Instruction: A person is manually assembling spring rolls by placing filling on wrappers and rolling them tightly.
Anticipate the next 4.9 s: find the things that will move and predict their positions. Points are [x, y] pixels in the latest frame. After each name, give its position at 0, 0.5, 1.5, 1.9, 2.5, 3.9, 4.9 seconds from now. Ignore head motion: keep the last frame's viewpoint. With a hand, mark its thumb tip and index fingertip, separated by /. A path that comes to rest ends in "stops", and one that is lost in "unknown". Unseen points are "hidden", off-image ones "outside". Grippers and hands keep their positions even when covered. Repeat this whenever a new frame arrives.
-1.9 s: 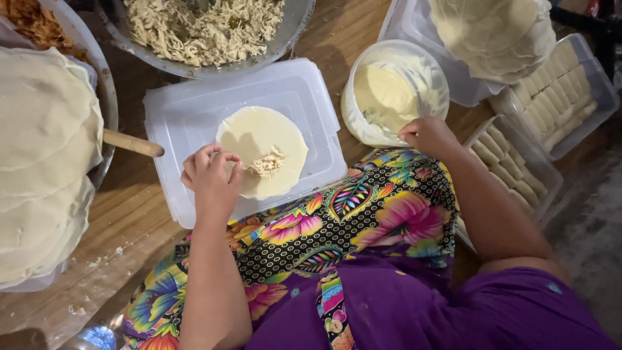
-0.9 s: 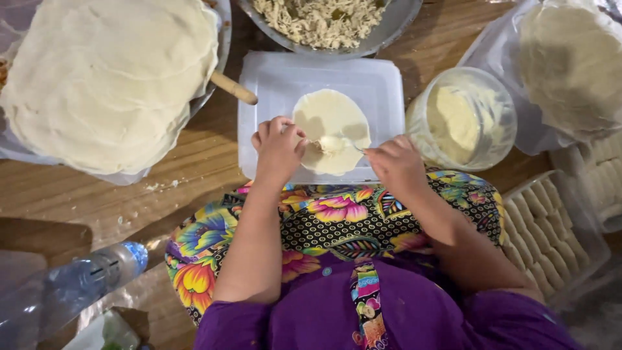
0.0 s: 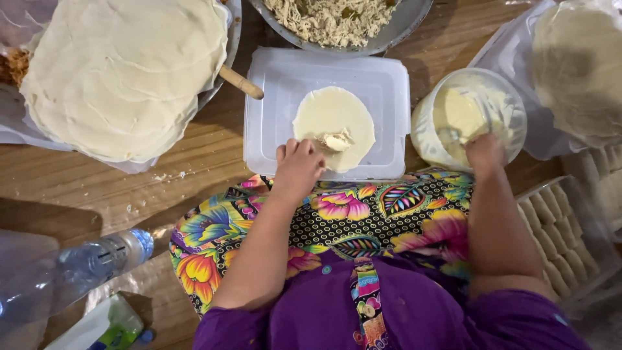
metal spoon: [457, 139] [455, 152] stops
round spring roll wrapper: [334, 128] [333, 126] [333, 121] [331, 119] [339, 121] [333, 118] [330, 104]
left hand: [321, 172]/[318, 168] [323, 156]/[319, 157] [315, 132]/[313, 133] [299, 148]/[293, 142] [324, 148]/[326, 145] [330, 140]/[325, 126] [318, 111]/[318, 96]
right hand: [474, 144]/[477, 150] [378, 146]/[381, 139] [326, 148]/[324, 131] [320, 146]/[315, 135] [376, 149]/[373, 139] [350, 140]/[348, 126] [335, 109]/[331, 94]

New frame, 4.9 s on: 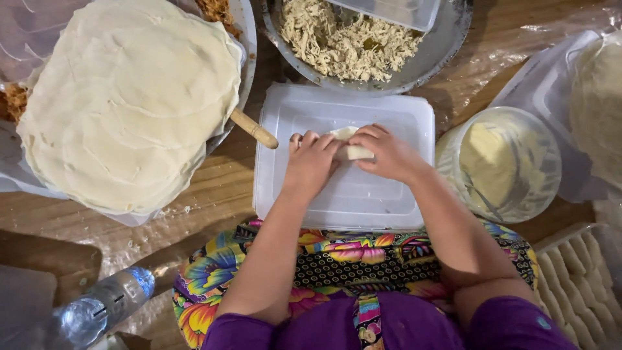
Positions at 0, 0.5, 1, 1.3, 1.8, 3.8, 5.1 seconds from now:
round spring roll wrapper: [350, 146] [352, 136] [354, 133] [368, 173] [451, 261] hidden hidden
left hand: [339, 162]/[340, 146] [337, 141]/[330, 137] [336, 147]/[342, 126] [346, 147]/[376, 149] [383, 228]/[458, 237] [184, 175]/[177, 164] [190, 168]/[195, 154]
right hand: [358, 162]/[354, 145] [370, 138]/[364, 130] [359, 141]/[357, 118] [368, 172]/[372, 141] [453, 292]/[453, 258] [423, 133]/[425, 105] [164, 97]/[162, 89]

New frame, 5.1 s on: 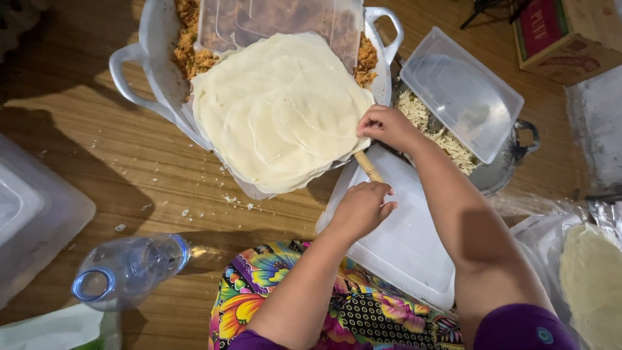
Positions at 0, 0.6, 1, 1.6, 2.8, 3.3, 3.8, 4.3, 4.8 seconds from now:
oval spring roll wrapper: [326, 122] [327, 122] [325, 122] [331, 97] [467, 284] [487, 334] [496, 250] [454, 243] [430, 237]
left hand: [391, 205]/[390, 194] [391, 207]/[390, 196] [385, 214]/[382, 206] [385, 205]/[385, 204] [428, 269]/[430, 269] [478, 310]/[470, 310] [497, 275]/[486, 274] [433, 290]/[426, 271] [424, 214]/[426, 212]
right hand: [361, 138]/[362, 132] [365, 121]/[367, 118] [375, 113]/[365, 117] [358, 61]/[348, 69] [489, 265]/[486, 267] [531, 331]/[523, 334] [518, 278]/[516, 275] [478, 299]/[478, 298] [455, 176]/[465, 178]

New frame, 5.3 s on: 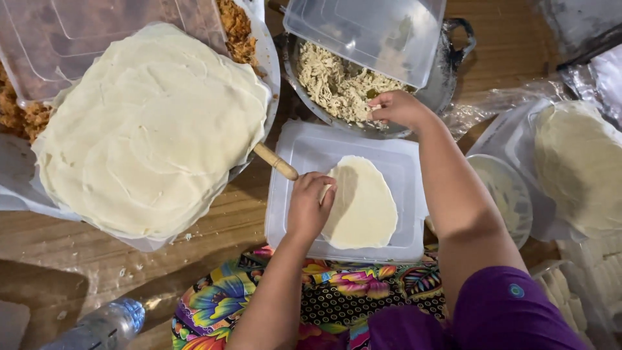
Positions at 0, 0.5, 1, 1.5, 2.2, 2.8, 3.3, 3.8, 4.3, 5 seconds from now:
portion of shredded chicken filling: [375, 113] [360, 186] [356, 210] stops
left hand: [334, 190]/[334, 186] [345, 200]/[335, 188] [349, 217]/[345, 211] [357, 220]/[351, 208] [357, 218]/[350, 213] [355, 215]/[349, 209] [346, 215]/[344, 203] [347, 221]/[340, 207] [347, 213]/[341, 196] [340, 208]/[338, 199]
right hand: [371, 119]/[373, 107] [373, 189]/[367, 185] [362, 215]/[366, 210] [365, 215]/[367, 210] [363, 217]/[366, 211] [366, 206]/[370, 199] [378, 118]/[387, 104] [361, 223]/[358, 204] [391, 121]/[382, 119] [356, 121]/[353, 119]

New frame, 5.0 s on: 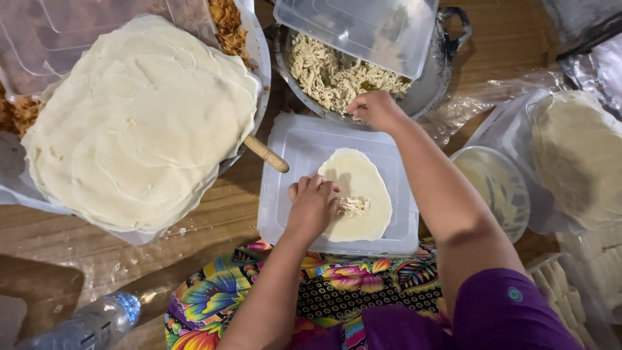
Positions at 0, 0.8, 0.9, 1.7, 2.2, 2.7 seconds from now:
portion of shredded chicken filling: [353, 205] [352, 208] [351, 208] [359, 209] [365, 209] [365, 209]
left hand: [337, 203]/[336, 194] [333, 206]/[333, 204] [337, 208]/[335, 205] [343, 211]/[346, 209] [346, 206]/[354, 201] [351, 202]/[356, 202]
right hand: [355, 116]/[351, 114] [374, 197]/[362, 191] [368, 206]/[362, 203] [380, 216]/[378, 217] [483, 218]/[486, 222] [475, 234]/[476, 235]

